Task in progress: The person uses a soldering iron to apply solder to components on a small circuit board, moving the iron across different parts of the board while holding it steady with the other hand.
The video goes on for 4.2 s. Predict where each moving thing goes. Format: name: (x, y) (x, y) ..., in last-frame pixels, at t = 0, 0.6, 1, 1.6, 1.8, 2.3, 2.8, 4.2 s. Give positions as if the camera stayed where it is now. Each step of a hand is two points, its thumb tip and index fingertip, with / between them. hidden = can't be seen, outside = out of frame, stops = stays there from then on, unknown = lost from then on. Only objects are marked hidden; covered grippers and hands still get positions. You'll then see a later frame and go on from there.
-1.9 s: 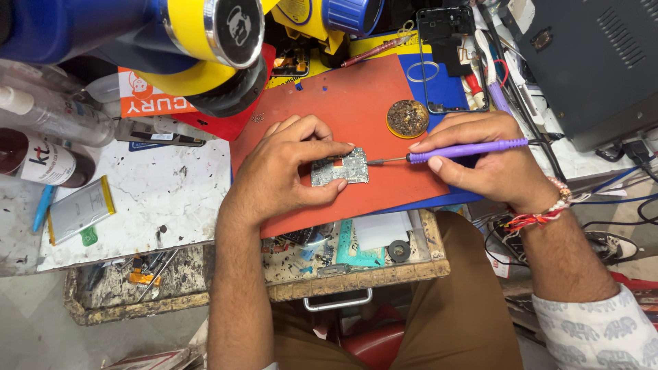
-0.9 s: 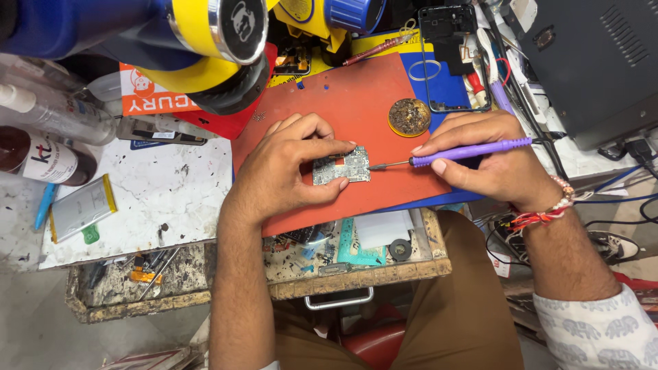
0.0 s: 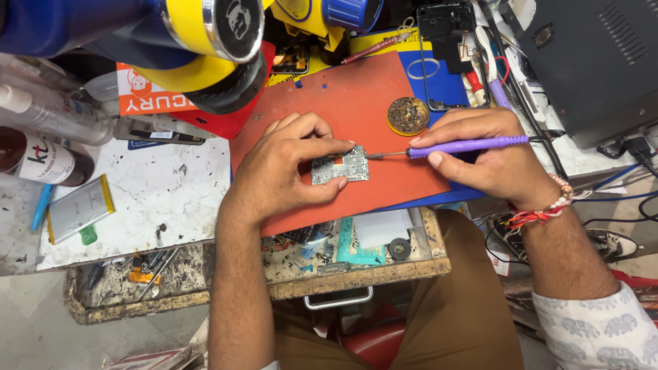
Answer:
purple soldering iron: (458, 147) (459, 150) (460, 149) (460, 148) (470, 141) (491, 121) (470, 139) (469, 146)
left hand: (341, 186)/(348, 149) (341, 186)/(346, 150) (340, 186)/(347, 150) (340, 185)/(348, 150) (340, 184)/(348, 149) (332, 178)/(349, 139) (350, 186)/(314, 152) (349, 200)/(341, 139)
right hand: (433, 158)/(420, 145) (434, 162)/(421, 150) (435, 161)/(422, 149) (436, 159)/(423, 148) (441, 142)/(433, 133) (464, 113)/(456, 106) (442, 145)/(435, 131) (443, 154)/(432, 138)

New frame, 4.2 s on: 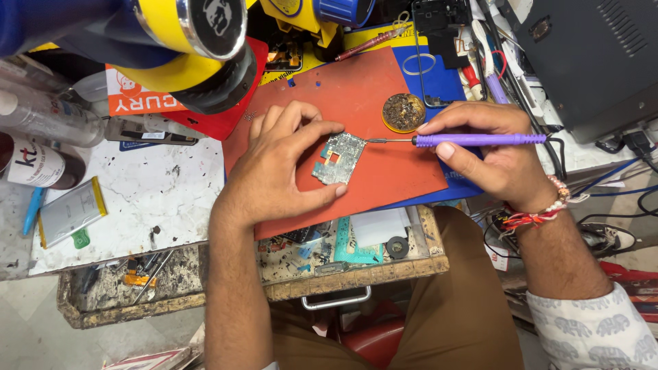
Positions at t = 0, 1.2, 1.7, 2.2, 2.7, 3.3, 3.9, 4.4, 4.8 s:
purple soldering iron: (467, 140) (465, 151) (439, 156) (426, 163) stops
left hand: (344, 196)/(334, 133) (338, 208)/(334, 135) (328, 191)/(329, 139) (323, 185)/(320, 143) (321, 186)/(322, 149) stops
right hand: (440, 148)/(429, 132) (433, 154)/(421, 140) (410, 160)/(398, 147) (403, 171)/(387, 155) stops

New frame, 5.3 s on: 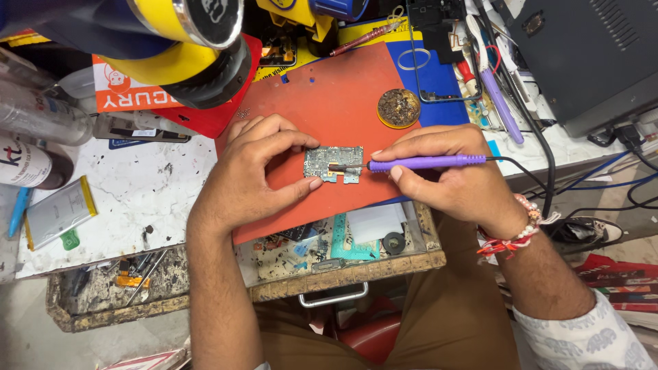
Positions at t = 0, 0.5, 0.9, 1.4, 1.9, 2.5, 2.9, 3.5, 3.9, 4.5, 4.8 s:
purple soldering iron: (419, 163) (421, 163) (427, 141) (423, 154) (422, 156) (422, 155) (423, 151) (421, 153) stops
right hand: (398, 172)/(381, 158) (398, 173)/(381, 161) (401, 150)/(381, 140) (393, 165)/(383, 153) (395, 169)/(384, 155) (394, 167)/(383, 153) (392, 164)/(381, 150) (391, 166)/(380, 152) (391, 166)/(379, 152) stops

